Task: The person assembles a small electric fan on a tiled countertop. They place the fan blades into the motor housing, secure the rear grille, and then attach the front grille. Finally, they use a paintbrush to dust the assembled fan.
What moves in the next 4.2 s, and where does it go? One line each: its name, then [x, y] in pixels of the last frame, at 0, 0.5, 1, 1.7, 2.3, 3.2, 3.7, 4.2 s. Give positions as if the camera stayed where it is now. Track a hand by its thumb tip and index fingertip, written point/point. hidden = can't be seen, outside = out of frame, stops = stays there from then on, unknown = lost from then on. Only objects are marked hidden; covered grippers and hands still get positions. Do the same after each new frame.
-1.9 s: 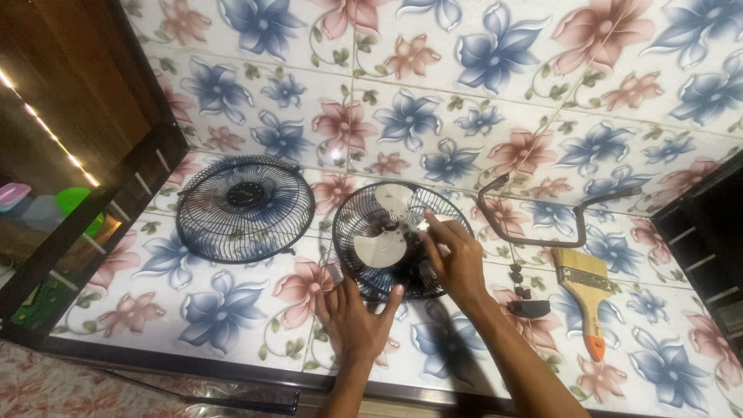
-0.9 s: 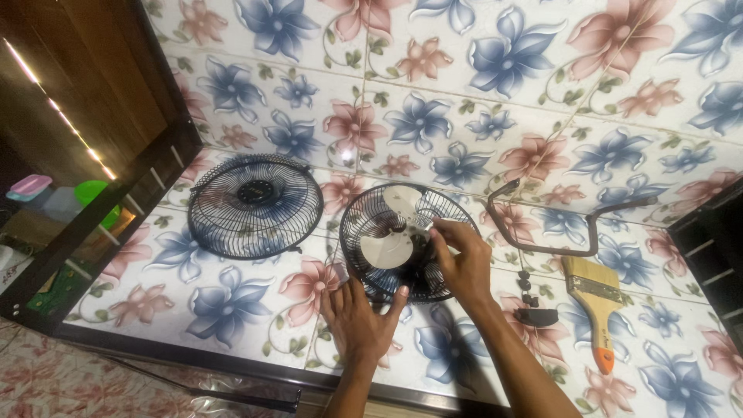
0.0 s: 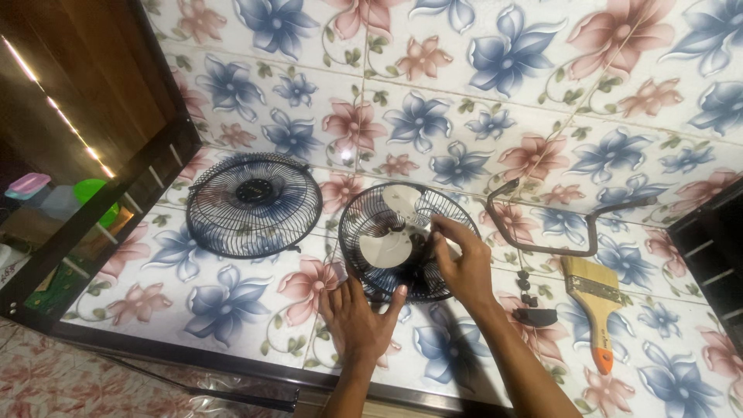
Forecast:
black-handled screwdriver: [427, 250] hidden hidden hidden [449, 271] [435, 269] hidden hidden
right hand: [434, 234]/[434, 219] [437, 234]/[445, 209] [434, 237]/[440, 224] [438, 242]/[441, 226] [447, 284]/[464, 276] [434, 284]/[441, 266] [440, 280]/[441, 270] [436, 272]/[440, 267]

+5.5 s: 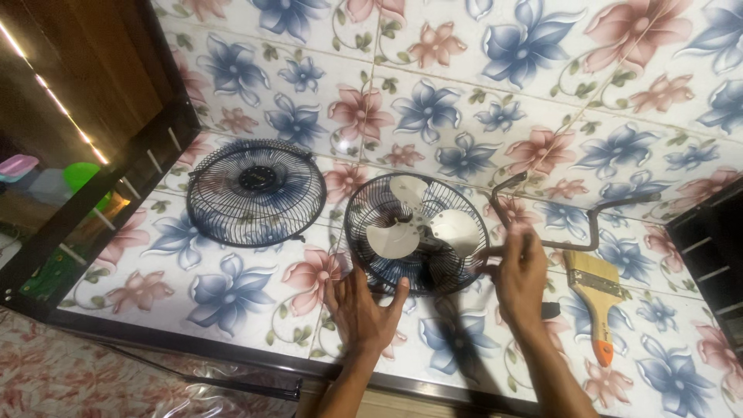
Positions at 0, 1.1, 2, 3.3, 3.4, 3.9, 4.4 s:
right hand: [500, 231]/[491, 241] [436, 247]/[443, 251] [438, 247]/[449, 250] [428, 245]/[449, 247] [429, 247]/[450, 248] [428, 245]/[452, 246] [436, 258]/[449, 254]

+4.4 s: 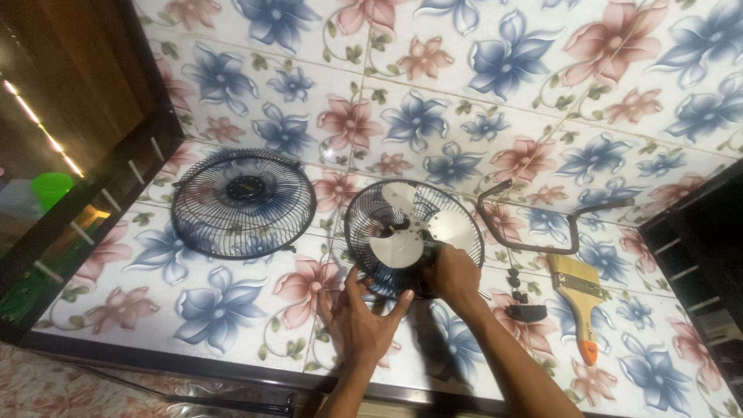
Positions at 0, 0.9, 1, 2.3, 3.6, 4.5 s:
black fan body with rear grille and blades: [413, 238] [417, 238] [417, 238] [447, 239] [380, 268] [400, 271]
black-handled screwdriver: hidden [524, 300] hidden hidden [459, 318] [458, 330]
left hand: [410, 297]/[355, 264] [358, 259]/[333, 254] [352, 242]/[330, 238] [441, 273]/[429, 263] [331, 306]/[340, 300] [411, 284]/[424, 219]
right hand: [428, 268]/[440, 264] [507, 288]/[512, 275] [489, 281]/[493, 274] [465, 238]/[480, 202] [442, 314]/[452, 288] [446, 332]/[457, 311]

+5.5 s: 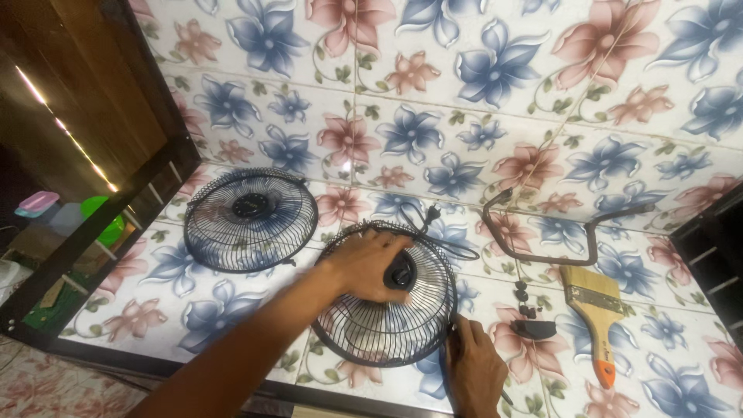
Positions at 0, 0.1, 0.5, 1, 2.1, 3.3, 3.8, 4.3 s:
left hand: [402, 300]/[405, 244] [401, 304]/[407, 244] [402, 290]/[412, 255] [390, 298]/[416, 257] [392, 302]/[409, 239] [376, 298]/[416, 264] [389, 296]/[421, 254] [392, 292]/[393, 247]
right hand: [448, 335]/[453, 317] [446, 337]/[452, 319] [438, 343]/[444, 333] [436, 352]/[442, 334] [439, 354]/[444, 337] [437, 348]/[441, 327] [442, 343]/[450, 322] [442, 343]/[457, 305]

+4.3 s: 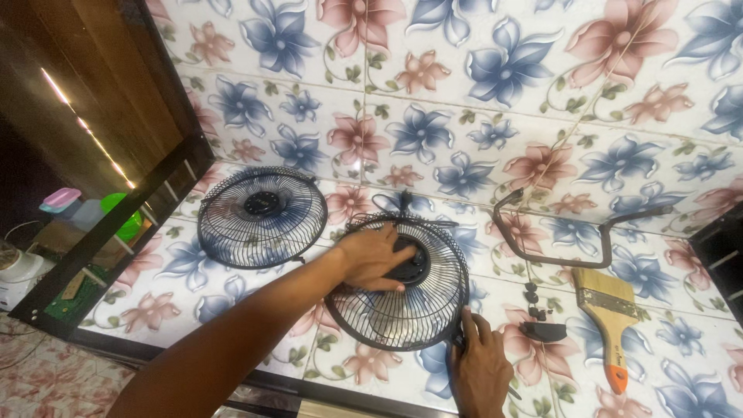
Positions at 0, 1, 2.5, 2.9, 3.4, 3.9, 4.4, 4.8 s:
black fan body with rear grille and blades: [396, 281] [396, 283] [395, 288] [402, 288] [419, 270] [410, 256] [403, 263] [390, 269]
black-handled screwdriver: [460, 339] hidden [470, 332] [463, 336] [478, 341] [496, 323] [465, 351] [455, 345]
left hand: [401, 292]/[403, 247] [401, 293]/[440, 248] [421, 292]/[419, 241] [415, 291]/[425, 238] [407, 293]/[417, 226] [399, 291]/[360, 235] [386, 284]/[352, 246] [366, 294]/[349, 246]
right hand: [451, 345]/[467, 306] [444, 353]/[436, 305] [445, 318]/[468, 300] [429, 323]/[468, 308] [462, 323]/[463, 317] [474, 307]/[475, 291] [414, 346]/[454, 315] [411, 350]/[450, 318]

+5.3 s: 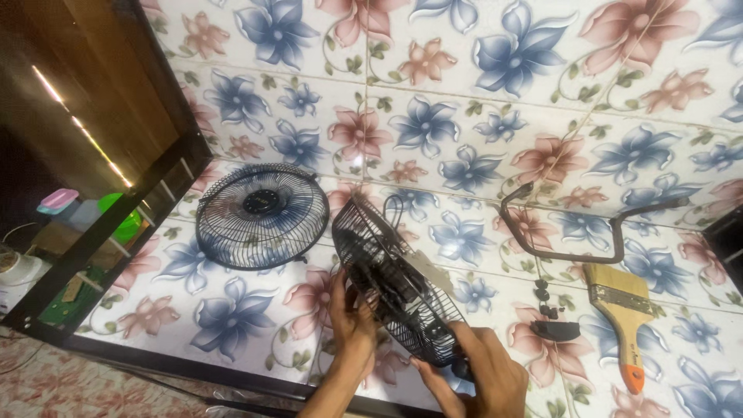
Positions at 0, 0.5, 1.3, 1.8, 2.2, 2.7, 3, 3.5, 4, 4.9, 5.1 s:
black fan body with rear grille and blades: [397, 281] [395, 293] [443, 296] [450, 290] [453, 287] [455, 283] [453, 283] [447, 294] [443, 274] [438, 269] [439, 269]
wooden paintbrush with orange tip: [623, 313] [623, 313] [623, 313] [623, 313] [623, 313] [623, 313] [623, 313] [623, 313] [623, 313] [629, 320] [654, 344]
black-handled screwdriver: [463, 368] [458, 389] hidden hidden hidden hidden hidden hidden hidden [487, 327] [487, 327]
left hand: [368, 300]/[350, 264] [361, 303]/[368, 283] [440, 335]/[395, 282] [454, 339]/[397, 271] [456, 327]/[396, 265] [464, 329]/[393, 265] [457, 325]/[393, 262] [454, 335]/[398, 276] [450, 323]/[391, 273] [435, 316]/[394, 272] [437, 317]/[395, 273]
right hand: [422, 362]/[453, 322] [426, 376]/[449, 347] [476, 362]/[513, 337] [464, 348]/[492, 332] [463, 349]/[496, 326] [465, 345]/[504, 322] [464, 346]/[495, 325] [471, 347]/[488, 329] [464, 312]/[476, 302] [630, 366]/[652, 358] [657, 389]/[676, 371]

